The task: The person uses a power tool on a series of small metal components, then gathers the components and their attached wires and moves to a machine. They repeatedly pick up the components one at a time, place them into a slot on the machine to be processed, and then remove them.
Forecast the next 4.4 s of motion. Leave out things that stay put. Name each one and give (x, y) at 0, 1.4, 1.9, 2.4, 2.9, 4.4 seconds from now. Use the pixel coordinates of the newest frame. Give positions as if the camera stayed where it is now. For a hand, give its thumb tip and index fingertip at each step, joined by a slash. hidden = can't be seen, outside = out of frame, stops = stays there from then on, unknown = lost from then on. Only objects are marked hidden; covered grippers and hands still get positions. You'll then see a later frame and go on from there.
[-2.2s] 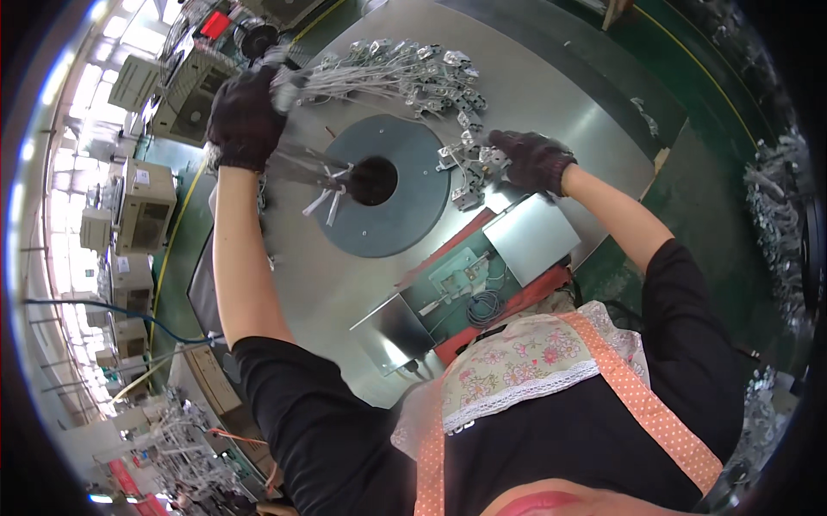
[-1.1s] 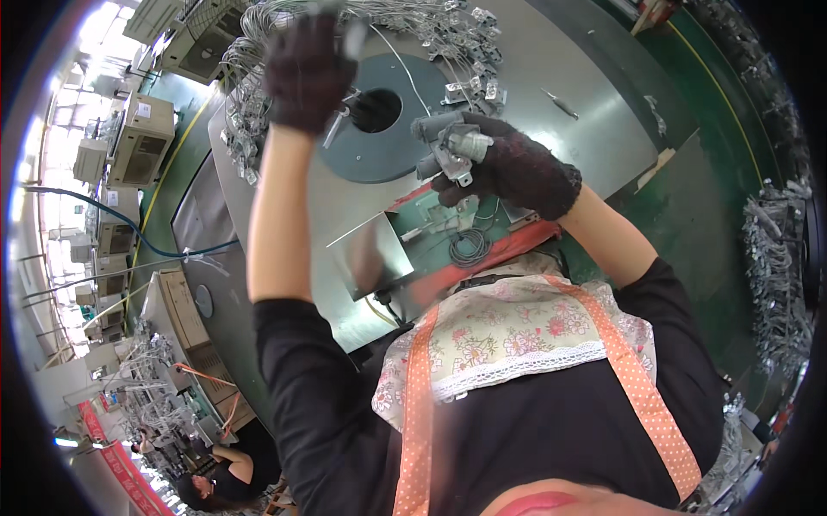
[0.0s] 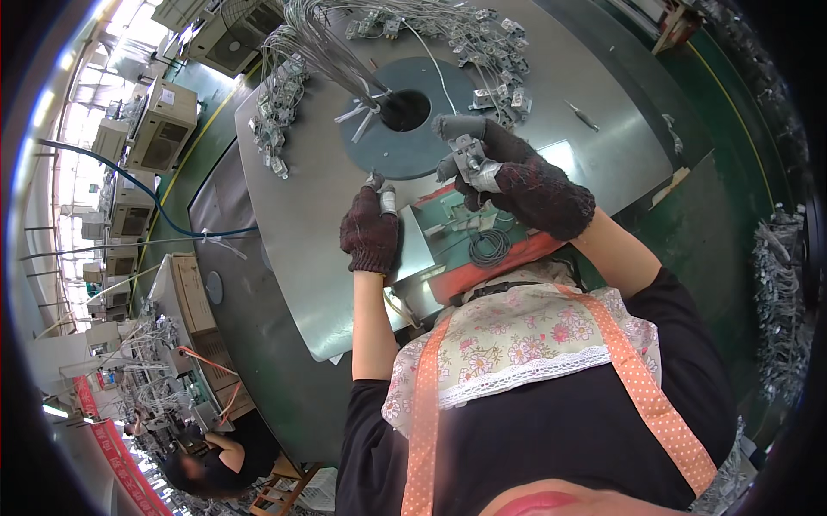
small metal thermostat with wire: (470, 160) (467, 209) (459, 202) (452, 195) (451, 195) (443, 194)
small metal thermostat with wire: hidden hidden hidden hidden (519, 109) (578, 167)
left hand: (388, 191)/(376, 181) (409, 193)/(393, 175) (473, 216)/(471, 194) (473, 221)/(459, 194) (469, 218)/(458, 187) (465, 219)/(450, 192)
right hand: (482, 178)/(442, 130) (486, 212)/(470, 200) (479, 231)/(461, 198) (546, 127)/(532, 106) (535, 125)/(519, 107) (612, 147)/(544, 130)

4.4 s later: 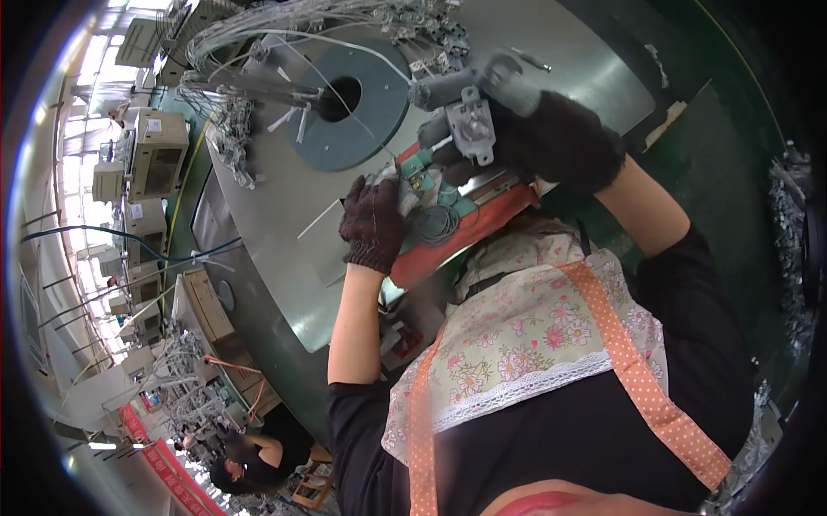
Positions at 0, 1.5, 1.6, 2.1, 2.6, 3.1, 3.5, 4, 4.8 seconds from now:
small metal thermostat with wire: (472, 126) (484, 101) (480, 106) (488, 110) (483, 109) (486, 118) (486, 109) (476, 129) (469, 140)
right hand: (503, 91)/(427, 93) (507, 117)/(465, 70) (520, 124)/(460, 73) (499, 136)/(454, 85) (520, 129)/(458, 76) (507, 143)/(458, 79) (529, 136)/(456, 83) (502, 158)/(452, 94) (499, 162)/(445, 100)

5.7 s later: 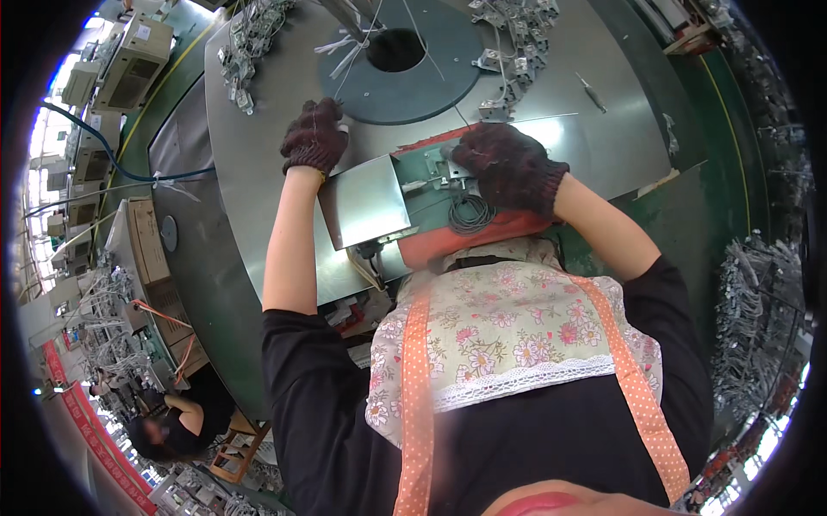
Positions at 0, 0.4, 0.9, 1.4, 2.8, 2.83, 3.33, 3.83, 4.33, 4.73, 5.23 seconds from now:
small metal thermostat with wire: (340, 128) (360, 123) (393, 131) stops
small metal thermostat with wire: (457, 163) (447, 162) (442, 155) (437, 148) (424, 151) (423, 148) (415, 142) (416, 138) (420, 141) (423, 142) (428, 145)
small metal thermostat with wire: hidden hidden hidden hidden (559, 135) (575, 137) (593, 151) (605, 147) (603, 158) (584, 155) (619, 143)
left hand: (344, 127)/(337, 114) (371, 126)/(364, 106) (450, 176)/(449, 151) (459, 178)/(449, 140) (447, 178)/(438, 140) (447, 178)/(438, 140) (440, 179)/(437, 142) (441, 181)/(434, 141) (435, 173)/(437, 155) (431, 174)/(433, 157) (450, 178)/(438, 146)
right hand: (477, 173)/(454, 152) (459, 172)/(454, 162) (453, 195)/(446, 156) (536, 84)/(529, 52) (580, 146)/(572, 86) (594, 157)/(571, 93) (605, 151)/(547, 108) (636, 176)/(574, 90) (620, 195)/(570, 99) (600, 191)/(555, 100) (650, 151)/(590, 106)

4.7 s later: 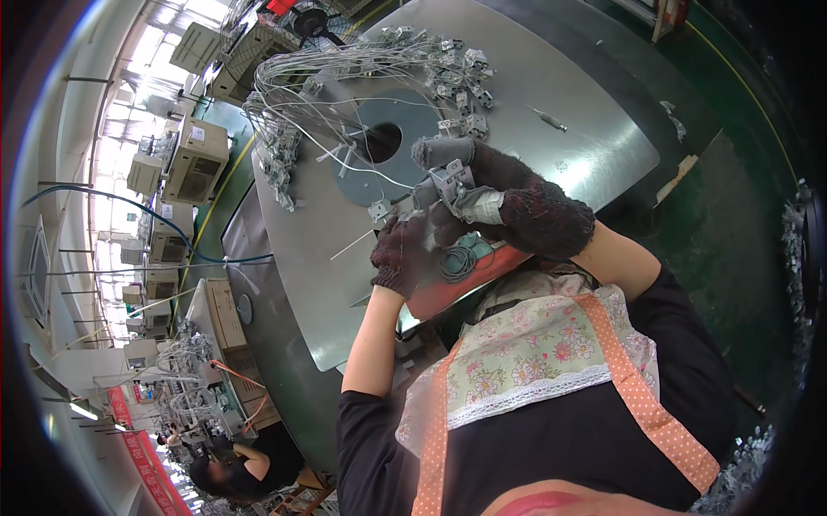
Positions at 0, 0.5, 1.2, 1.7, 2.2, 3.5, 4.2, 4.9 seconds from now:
small metal thermostat with wire: (418, 212) (421, 213) (448, 219) (416, 214) (387, 209) (398, 213) stops
small metal thermostat with wire: (454, 183) (506, 156) (541, 144) (447, 236) (440, 223) (423, 215) stops
small metal thermostat with wire: hidden hidden hidden hidden hidden (474, 93) (495, 135) (508, 150)
left hand: (432, 237)/(432, 222) (444, 236)/(428, 212) (456, 239)/(449, 220) (412, 194)/(405, 182) (391, 207)/(382, 196) (445, 239)/(428, 215) (439, 242)/(423, 217) (437, 238)/(424, 212)
right hand: (464, 205)/(426, 152) (532, 146)/(474, 139) (571, 126)/(487, 148) (461, 237)/(438, 216) (455, 222)/(444, 215) (488, 109)/(468, 98) (500, 137)/(480, 126) (495, 172)/(478, 121)

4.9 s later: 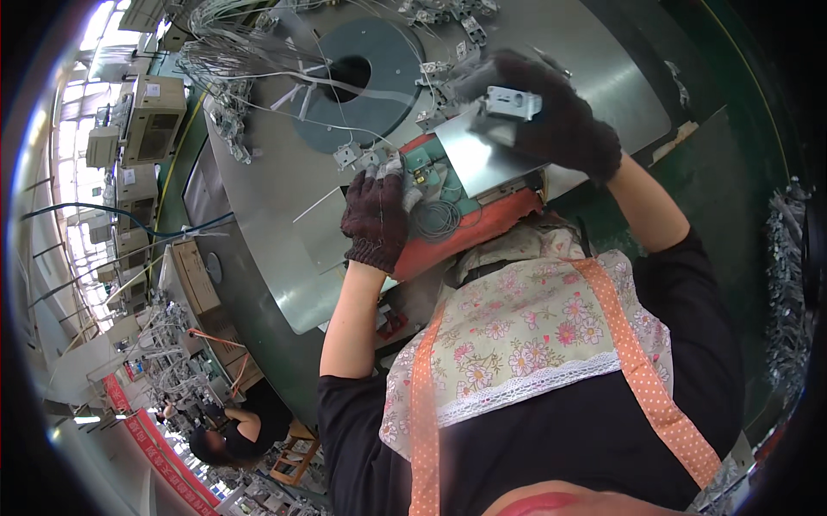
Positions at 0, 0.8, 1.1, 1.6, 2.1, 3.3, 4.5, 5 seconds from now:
small metal thermostat with wire: (390, 168) (390, 167) (390, 165) (390, 161) hidden (324, 181) (316, 187) (316, 187)
small metal thermostat with wire: (512, 104) (422, 136) (426, 139) (426, 137) (425, 145) (423, 176) (399, 163) (392, 167)
left hand: (411, 191)/(396, 161) (409, 189)/(403, 157) (408, 190)/(410, 164) (408, 185)/(410, 165) (420, 184)/(405, 158) (321, 178)/(312, 165) (425, 189)/(408, 159) (423, 191)/(405, 159)
right hand: (489, 127)/(476, 65) (454, 135)/(380, 104) (447, 169)/(382, 112) (439, 168)/(388, 112) (459, 171)/(394, 114) (444, 180)/(423, 171) (461, 83)/(441, 56) outside

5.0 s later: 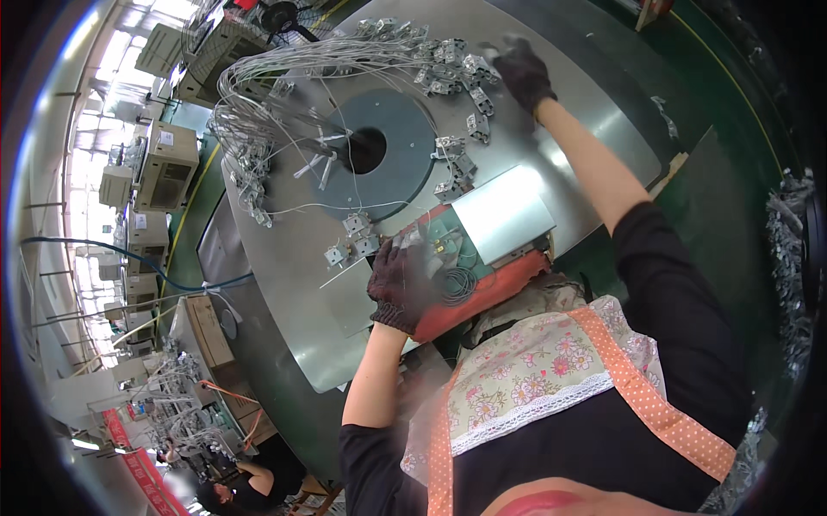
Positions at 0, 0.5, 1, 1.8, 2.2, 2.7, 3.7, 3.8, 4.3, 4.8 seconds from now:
small metal thermostat with wire: (410, 239) (412, 236) (409, 238) (406, 236) (406, 236) (410, 236) hidden hidden (355, 240) hidden
small metal thermostat with wire: (491, 54) (529, 50) (546, 142) (469, 185) (469, 188) (468, 194) (436, 242) (437, 245) (426, 247) (415, 235)
left hand: (439, 260)/(421, 230) (433, 261)/(419, 232) (434, 259)/(418, 229) (430, 258)/(414, 233) (432, 257)/(414, 233) (434, 259)/(418, 233) (355, 240)/(346, 237) (355, 242)/(345, 237) (401, 249)/(387, 234) (443, 259)/(423, 234)
right hand: (490, 55)/(505, 41) (543, 42)/(524, 45) (587, 122)/(522, 92) (500, 204)/(434, 143) (486, 215)/(436, 158) (510, 205)/(444, 161) (459, 247)/(440, 236) (460, 248)/(441, 239) (441, 255)/(423, 240) (455, 216)/(431, 190)

